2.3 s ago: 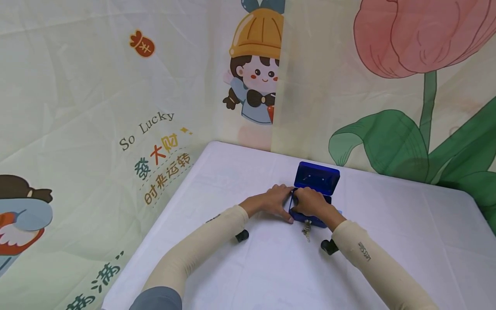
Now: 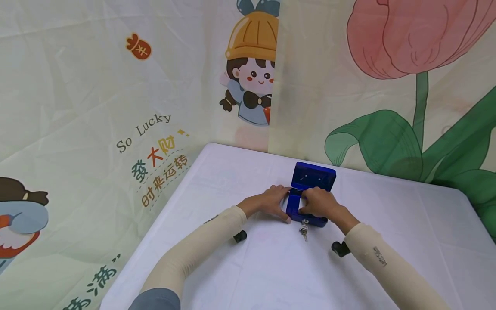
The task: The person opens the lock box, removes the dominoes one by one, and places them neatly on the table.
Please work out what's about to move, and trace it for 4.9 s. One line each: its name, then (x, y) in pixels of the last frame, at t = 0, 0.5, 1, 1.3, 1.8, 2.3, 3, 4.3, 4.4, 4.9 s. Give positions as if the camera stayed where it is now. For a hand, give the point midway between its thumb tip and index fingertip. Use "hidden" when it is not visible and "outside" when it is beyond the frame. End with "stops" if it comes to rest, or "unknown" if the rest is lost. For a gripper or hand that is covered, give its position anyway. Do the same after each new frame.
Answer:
white domino: (301, 202) (306, 204) (308, 204) (312, 204) (316, 205) (322, 206) (329, 206) (344, 214) stops
right hand: (287, 205) (290, 205) (293, 206) (296, 207) (301, 209) (306, 209) (312, 209) (328, 215) stops

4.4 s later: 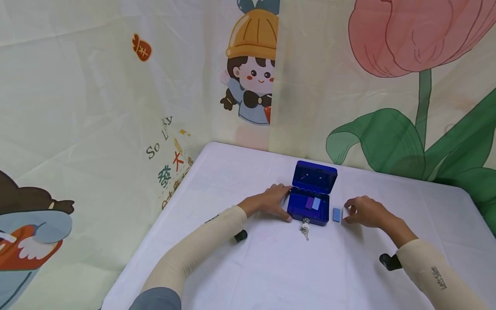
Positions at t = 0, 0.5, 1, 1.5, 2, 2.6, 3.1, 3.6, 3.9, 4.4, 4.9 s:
right hand: (330, 215) (331, 217) (330, 218) (329, 218) (330, 217) (330, 217) (331, 217) (325, 208) (317, 206) (308, 202) (302, 206)

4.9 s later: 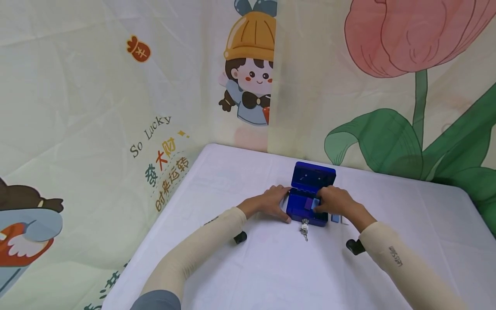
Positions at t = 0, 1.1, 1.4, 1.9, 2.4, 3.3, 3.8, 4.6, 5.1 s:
light blue domino: (315, 204) (315, 204) (314, 204) (312, 204) (307, 204) (299, 204) stops
purple domino: (308, 203) (308, 203) (308, 203) (305, 203) (300, 203) (293, 203) stops
right hand: (301, 206) (299, 208) (297, 207) (295, 206) (290, 205) (282, 205) stops

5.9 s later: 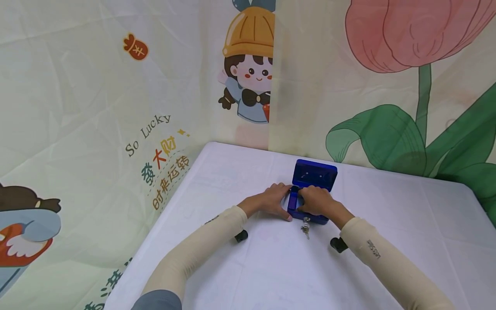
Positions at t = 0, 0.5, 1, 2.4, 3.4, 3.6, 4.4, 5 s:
light blue domino: (301, 201) (305, 201) (308, 201) (318, 201) (331, 203) (333, 203) (339, 204) (345, 207)
right hand: (284, 203) (288, 203) (291, 203) (301, 202) (314, 204) (316, 204) (322, 206) (329, 210)

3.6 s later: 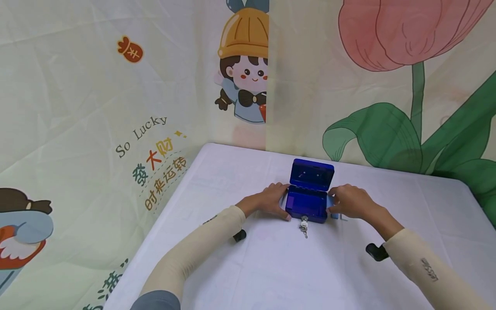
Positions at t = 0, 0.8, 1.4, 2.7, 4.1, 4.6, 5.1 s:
light blue domino: (330, 201) (336, 203) (343, 206) (354, 213) stops
right hand: (314, 203) (320, 205) (326, 209) (338, 214) stops

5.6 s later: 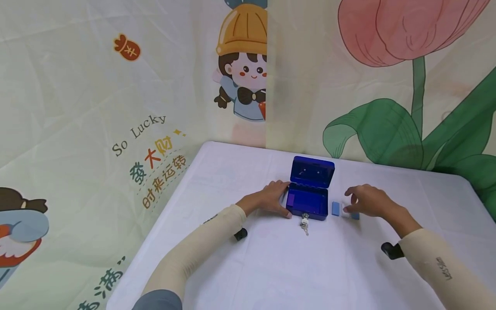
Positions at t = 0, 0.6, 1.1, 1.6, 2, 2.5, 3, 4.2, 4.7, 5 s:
right hand: (329, 205) (302, 197) (288, 197) (282, 198) stops

